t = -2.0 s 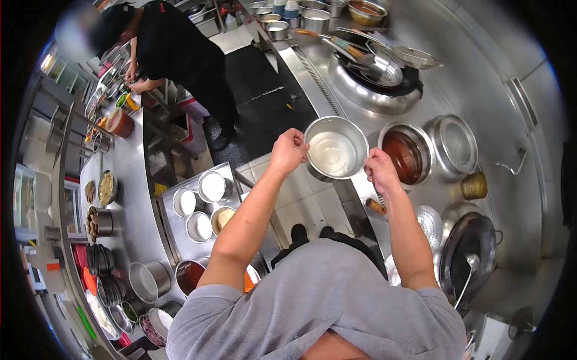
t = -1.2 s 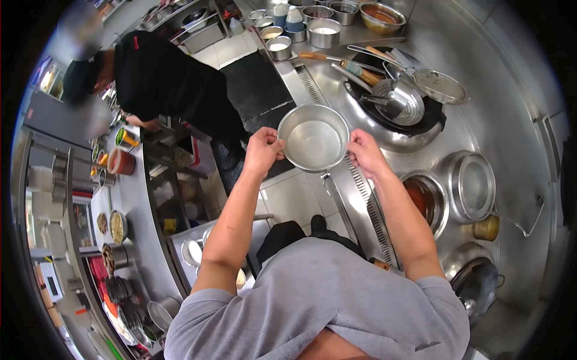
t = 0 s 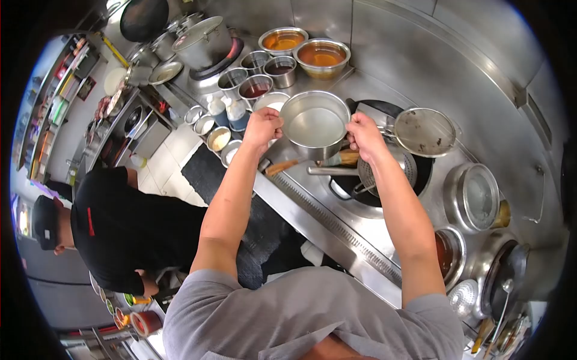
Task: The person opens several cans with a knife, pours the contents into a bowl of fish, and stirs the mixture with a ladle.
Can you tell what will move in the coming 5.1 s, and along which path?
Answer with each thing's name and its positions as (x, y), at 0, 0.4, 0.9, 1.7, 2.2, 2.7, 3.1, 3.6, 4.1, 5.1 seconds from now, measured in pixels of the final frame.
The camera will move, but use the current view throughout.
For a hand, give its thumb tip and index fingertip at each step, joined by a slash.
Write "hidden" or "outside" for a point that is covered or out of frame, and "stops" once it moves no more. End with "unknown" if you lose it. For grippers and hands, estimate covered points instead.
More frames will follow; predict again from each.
steel pot of clear liquid: (315, 123) (311, 82) (307, 82) (300, 81) (300, 81) (300, 81) (300, 81) (300, 81) hidden hidden
left hand: (283, 120)/(280, 116) (289, 76)/(288, 74) (291, 71)/(292, 78) (273, 68)/(272, 69) (197, 214)/(198, 215) (169, 270)/(164, 267) (143, 278)/(138, 279) (122, 264)/(120, 277) (125, 268)/(123, 278) (121, 276)/(121, 274)
right hand: (345, 126)/(351, 126) (334, 88)/(338, 88) (324, 88)/(325, 87) (317, 91)/(320, 90) (274, 102)/(275, 101) (168, 202)/(168, 200) (155, 261)/(155, 257) (163, 219)/(164, 216) (148, 220)/(148, 220) (118, 267)/(113, 267)

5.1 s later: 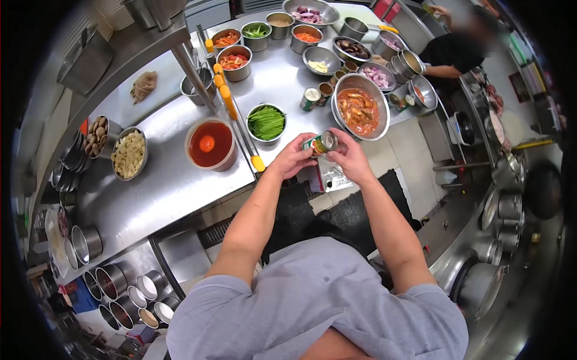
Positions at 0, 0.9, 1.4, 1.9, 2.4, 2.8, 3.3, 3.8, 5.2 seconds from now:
green tin can: (320, 143) (311, 135) (310, 133) (309, 132) (307, 131) (305, 129) (303, 127) (310, 130) (364, 133)
round metal can lid: hidden hidden hidden hidden hidden hidden hidden (322, 127) (432, 157)
left hand: (312, 152)/(314, 136) (322, 144)/(312, 125) (323, 145)/(313, 128) (321, 141)/(312, 127) (319, 139)/(308, 124) (319, 138)/(309, 125) (315, 133)/(309, 124) (319, 136)/(307, 125) (436, 164)/(434, 162)
right hand: (331, 153)/(332, 130) (319, 135)/(318, 132) (312, 135)/(312, 131) (310, 140)/(311, 138) (315, 120)/(313, 116) (305, 134)/(311, 128) (306, 137)/(312, 132) (326, 128)/(331, 134) (431, 176)/(430, 165)

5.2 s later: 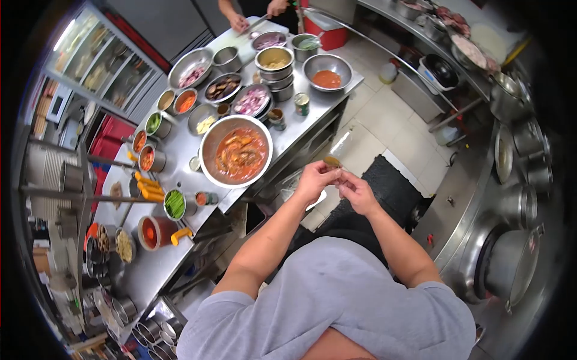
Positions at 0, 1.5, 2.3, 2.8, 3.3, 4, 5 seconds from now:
green tin can: (206, 198) (196, 199) (218, 151) (214, 140) (192, 177) (202, 153) (298, 124)
green tin can: (196, 164) (196, 164) (196, 164) (196, 164) (196, 164) (196, 164) (200, 185)
left hand: (339, 171)/(340, 167) (217, 198)/(199, 204) (211, 155)/(215, 142) (208, 148)/(207, 132) (216, 175)/(197, 176) (206, 187)/(190, 178) (206, 183)/(190, 180)
right hand: (340, 188)/(334, 175) (352, 166)/(352, 166) (345, 183)/(343, 179) (352, 182)/(350, 178) (302, 190)/(301, 188) (221, 143)/(218, 123) (305, 136)/(305, 117)

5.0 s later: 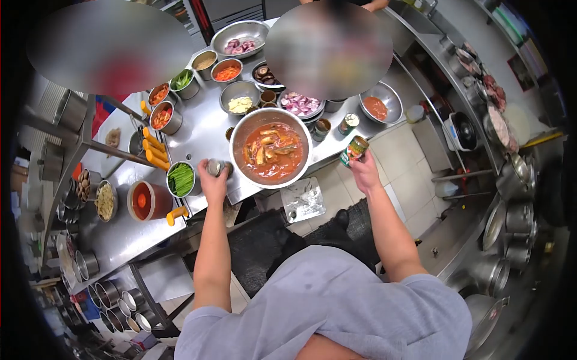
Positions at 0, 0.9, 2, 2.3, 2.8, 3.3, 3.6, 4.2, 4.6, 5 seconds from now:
green tin can: (354, 150) (332, 139) stops
green tin can: (217, 168) (223, 185) (213, 181) (209, 186) hidden hidden hidden (210, 185) stops
left hand: (225, 168)/(208, 159) (233, 187)/(214, 179) (227, 189)/(203, 185) (224, 187)/(203, 180) (225, 181)/(212, 179) (220, 182)/(211, 180) (221, 181)/(214, 179) (224, 180)/(206, 179) (223, 180)/(209, 176) (219, 178)/(210, 175)
right hand: (351, 161)/(354, 141) (321, 183)/(323, 174) (219, 180)/(217, 171) (214, 187)/(215, 180) (209, 190)/(211, 186) (210, 191)/(213, 187) (212, 193)/(214, 188) (208, 177)/(208, 171) (211, 191)/(210, 178) (206, 192)/(209, 186)

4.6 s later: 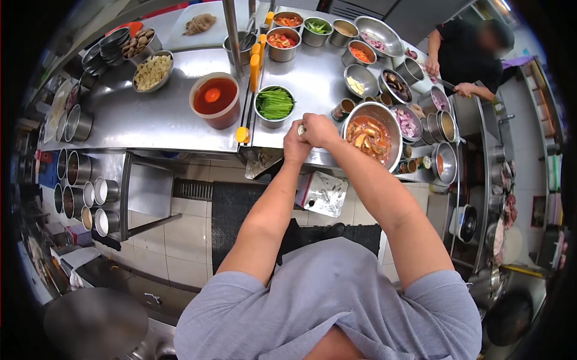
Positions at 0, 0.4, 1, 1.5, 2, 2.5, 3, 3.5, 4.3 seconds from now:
green tin can: (301, 130) (303, 128) (307, 132) (311, 165) (384, 172) (393, 142) (404, 123) (394, 133) (322, 87)
left hand: (314, 135)/(305, 123) (311, 131)/(304, 123) (318, 139)/(301, 123) (312, 172)/(299, 152) (379, 181)/(370, 158) (381, 142)/(383, 125) (391, 123)/(394, 107) (384, 142)/(381, 119) (322, 98)/(313, 81)
right hand: (302, 138)/(307, 126) (304, 135)/(310, 132) (360, 112)/(359, 116) (410, 249)/(412, 249) (455, 186)/(456, 186) (404, 234)/(404, 231) (401, 236)/(402, 234) (396, 233)/(396, 231) (364, 224)/(364, 222)

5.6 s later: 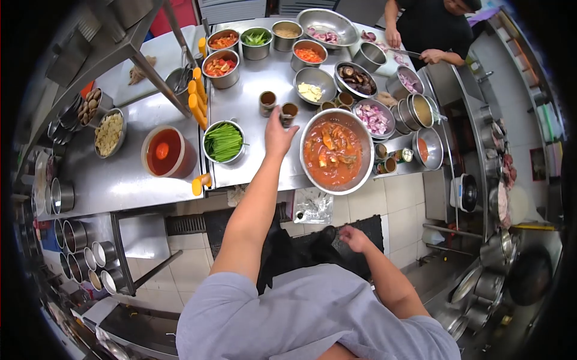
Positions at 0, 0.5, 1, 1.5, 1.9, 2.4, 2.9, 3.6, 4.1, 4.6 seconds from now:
green tin can: (288, 114) (272, 111) (272, 111) hidden hidden hidden hidden hidden hidden hidden
large steel bowl of fish in tomato sauce: (336, 151) (336, 151) (294, 151) (292, 146) stops
left hand: (295, 125)/(278, 109) (302, 154)/(296, 156) (256, 162)/(252, 167) (243, 171)/(247, 174) (373, 224)/(374, 212) (413, 167)/(404, 151) (409, 164)/(400, 152) stops
right hand: (341, 238)/(341, 233) (365, 180)/(360, 178) (331, 171)/(326, 168) (363, 200)/(361, 197) (419, 160)/(417, 150) (415, 159)/(414, 156) (411, 165)/(414, 162) (406, 166)/(414, 157) stops

